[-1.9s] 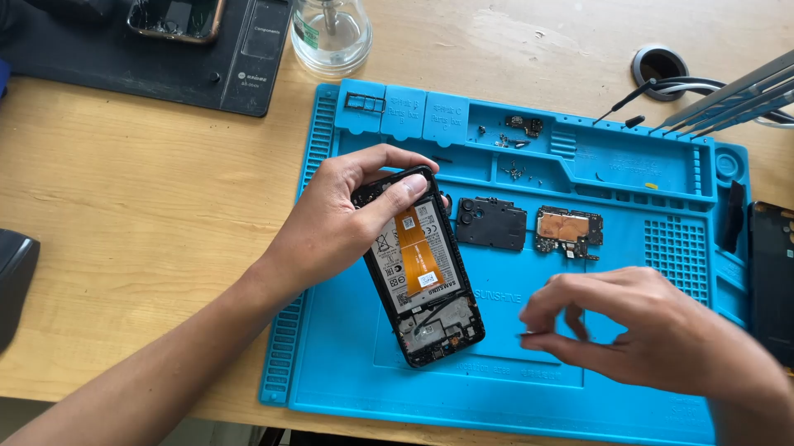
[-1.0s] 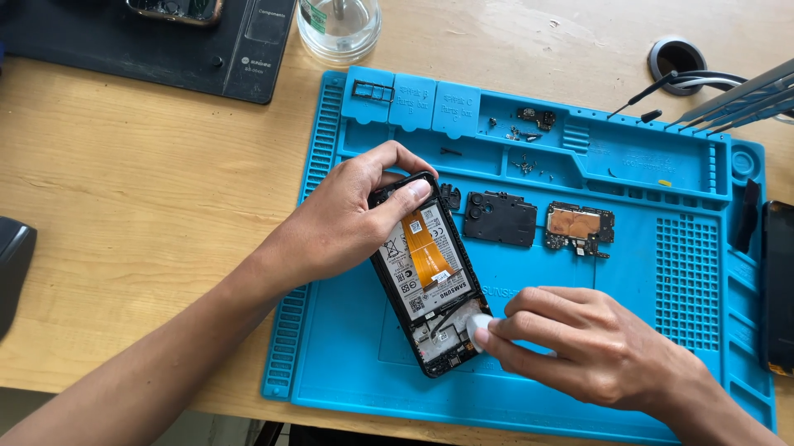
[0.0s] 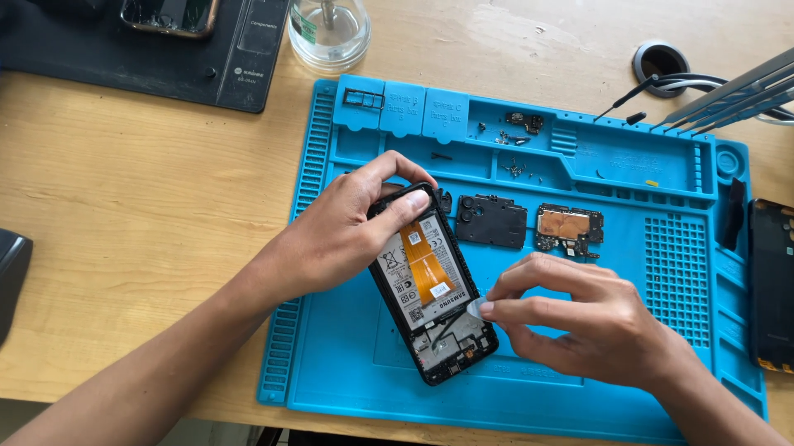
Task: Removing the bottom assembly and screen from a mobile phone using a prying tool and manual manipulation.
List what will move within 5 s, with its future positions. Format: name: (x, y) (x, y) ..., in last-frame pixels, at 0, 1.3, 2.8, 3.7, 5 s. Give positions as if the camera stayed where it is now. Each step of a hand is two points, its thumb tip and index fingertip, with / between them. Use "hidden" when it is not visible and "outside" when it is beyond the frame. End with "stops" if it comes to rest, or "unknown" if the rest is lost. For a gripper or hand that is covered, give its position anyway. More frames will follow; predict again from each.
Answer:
opened black Samsung phone: (432, 284) (433, 296) (466, 332) stops
white plastic prying pick: (479, 308) (447, 344) (508, 298) (500, 304) hidden
left hand: (424, 196)/(431, 196) (430, 207)/(455, 207) (433, 366)/(445, 292) (408, 377)/(437, 306) (405, 378)/(434, 307)
right hand: (502, 316)/(485, 315) (471, 381)/(462, 353) (508, 312)/(513, 302) (502, 313)/(507, 321) (503, 321)/(507, 323)

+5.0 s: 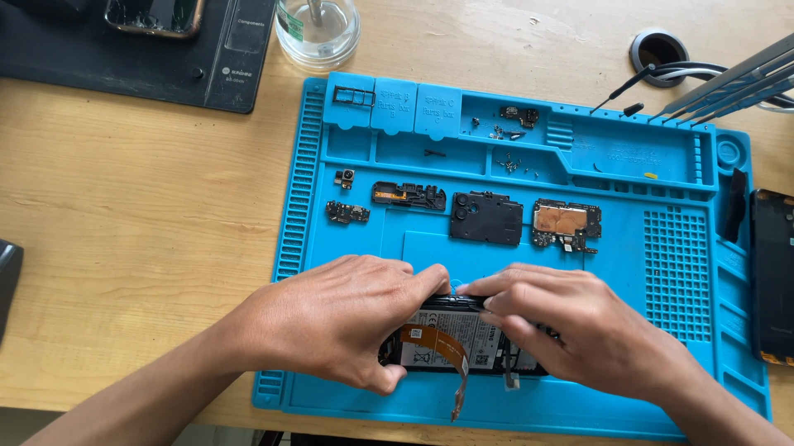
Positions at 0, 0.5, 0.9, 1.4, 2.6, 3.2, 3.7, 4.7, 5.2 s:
opened black Samsung phone: (464, 337) (461, 340) (466, 342) (471, 341) (500, 322) (506, 332) stops
white plastic prying pick: hidden hidden hidden (469, 300) (497, 288) (501, 295) (500, 296) hidden hidden
left hand: (400, 379)/(428, 306) (408, 383)/(439, 308) (407, 381)/(434, 314) (408, 382)/(433, 314) (444, 366)/(488, 279) (444, 376)/(496, 291) (446, 379)/(490, 300) (442, 344)/(513, 292) (449, 341)/(521, 291)
right hand: (498, 320)/(501, 322) (471, 321)/(479, 318) (474, 313)/(482, 311) (471, 302)/(474, 306) (521, 312)/(510, 298) (515, 295)/(519, 301) (515, 291)/(514, 304) (518, 324)/(499, 310) (517, 317)/(500, 316)

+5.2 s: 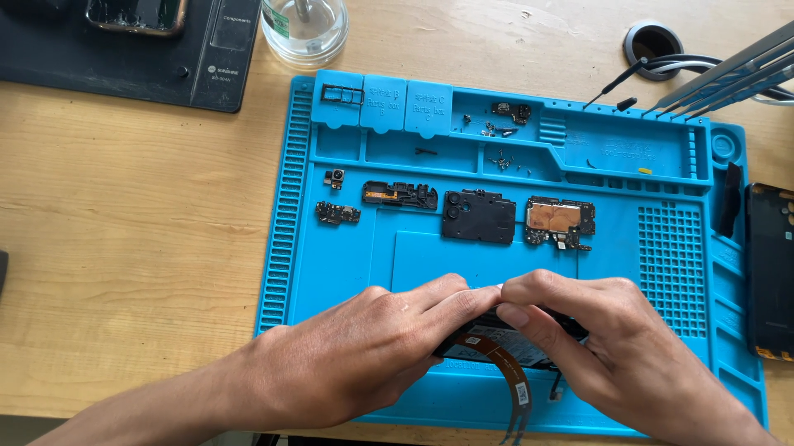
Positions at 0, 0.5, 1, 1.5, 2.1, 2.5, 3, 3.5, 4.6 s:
opened black Samsung phone: (500, 337) (494, 336) (497, 322) (499, 316) (511, 297) (509, 298) (513, 301) (516, 300) (506, 285)
white plastic prying pick: hidden hidden hidden (502, 299) (505, 291) (516, 285) hidden hidden (514, 280)
left hand: (440, 342)/(512, 291) (430, 357)/(509, 282) (428, 352)/(489, 265) (425, 348)/(486, 269) (432, 317)/(486, 266) (434, 313)/(486, 267) (436, 319)/(493, 266) (435, 323)/(483, 280) (434, 320)/(476, 272)
right hand: (508, 316)/(492, 315) (503, 316)/(488, 307) (539, 340)/(509, 302) (521, 313)/(511, 302) (525, 312)/(525, 297) (524, 292)/(539, 302) (528, 286)/(547, 299) (528, 284)/(540, 296) (531, 307)/(525, 285)

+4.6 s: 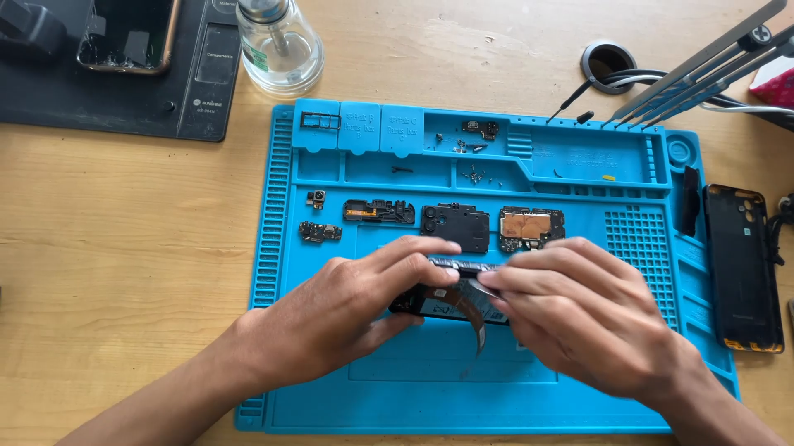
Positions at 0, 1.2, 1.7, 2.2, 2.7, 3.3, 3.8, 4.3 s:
opened black Samsung phone: (478, 291) (496, 303) (497, 302) (484, 290) (472, 290) (464, 289) stops
white plastic prying pick: (484, 286) (603, 172) stops
metal tweezers: (692, 64) (694, 58) (713, 56) (677, 154) (637, 257) (570, 305) (548, 283) (543, 198)
left hand: (414, 329)/(448, 280) (414, 330)/(471, 262) (416, 329)/(470, 261) (413, 329)/(458, 240) (418, 331)/(449, 239) (416, 337)/(444, 242) (416, 344)/(440, 246) (420, 344)/(442, 250)
right hand: (499, 310)/(491, 290) (626, 86)/(654, 82) (658, 83)/(662, 92) (699, 201)/(670, 138) (595, 267)/(561, 249) (514, 310)/(508, 284) (508, 293)/(497, 274) (510, 219)/(508, 211)

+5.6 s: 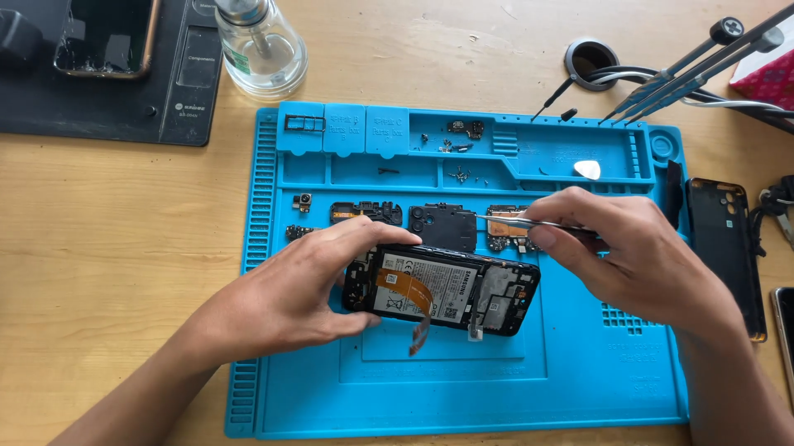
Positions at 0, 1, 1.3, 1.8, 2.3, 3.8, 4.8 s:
opened black Samsung phone: (440, 289) (431, 300) (428, 298) (425, 299) (423, 301) (445, 321) (447, 347)
metal tweezers: (546, 225) (578, 267) (543, 245) (528, 203) (522, 208) (562, 281) (575, 286)
left hand: (372, 321)/(417, 243) (390, 361)/(404, 280) (390, 361)/(402, 281) (388, 361)/(400, 282) (384, 366)/(399, 280) (403, 372)/(457, 268) (389, 392)/(472, 306)
right hand: (539, 240)/(525, 223) (547, 256)/(540, 259) (529, 238)/(546, 234) (532, 192)/(535, 191) (527, 196)/(527, 199) (498, 307)/(515, 285) (505, 335)/(522, 314)

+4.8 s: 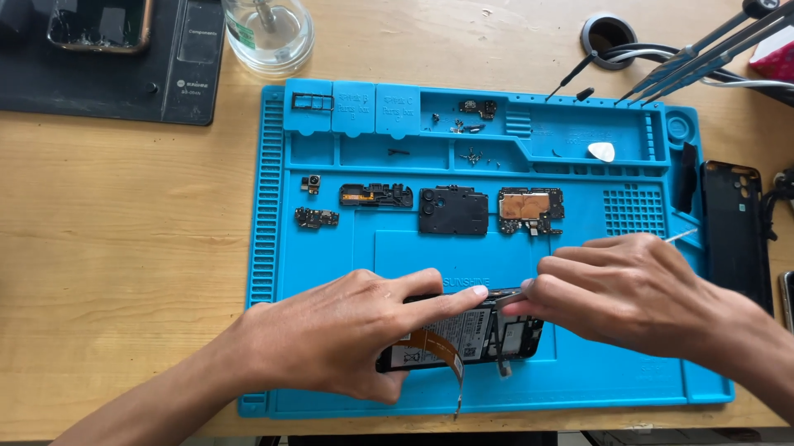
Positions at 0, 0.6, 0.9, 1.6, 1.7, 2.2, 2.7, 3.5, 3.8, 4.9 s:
opened black Samsung phone: (459, 330) (453, 338) (453, 333) (455, 337) (453, 336) (458, 336) (480, 307) (479, 308) (494, 316) (492, 325)
metal tweezers: (589, 270) (587, 253) (605, 287) (595, 302) (597, 287) (617, 275) (657, 276) (619, 288) (640, 320) (536, 340)
left hand: (402, 374)/(485, 289) (389, 364)/(484, 299) (395, 372)/(480, 292) (399, 370)/(482, 297) (397, 370)/(483, 297) (389, 355)/(490, 301) (423, 366)/(489, 269) (469, 341)/(497, 285) (474, 358)/(500, 298) (476, 356)/(500, 301)
right hand: (517, 318)/(535, 298) (539, 293)/(525, 305) (514, 332)/(546, 318) (507, 333)/(537, 326) (517, 334)/(524, 307) (583, 337)/(530, 314) (595, 313)/(575, 277) (551, 322)/(561, 296) (541, 335)/(569, 317) (527, 346)/(551, 348)

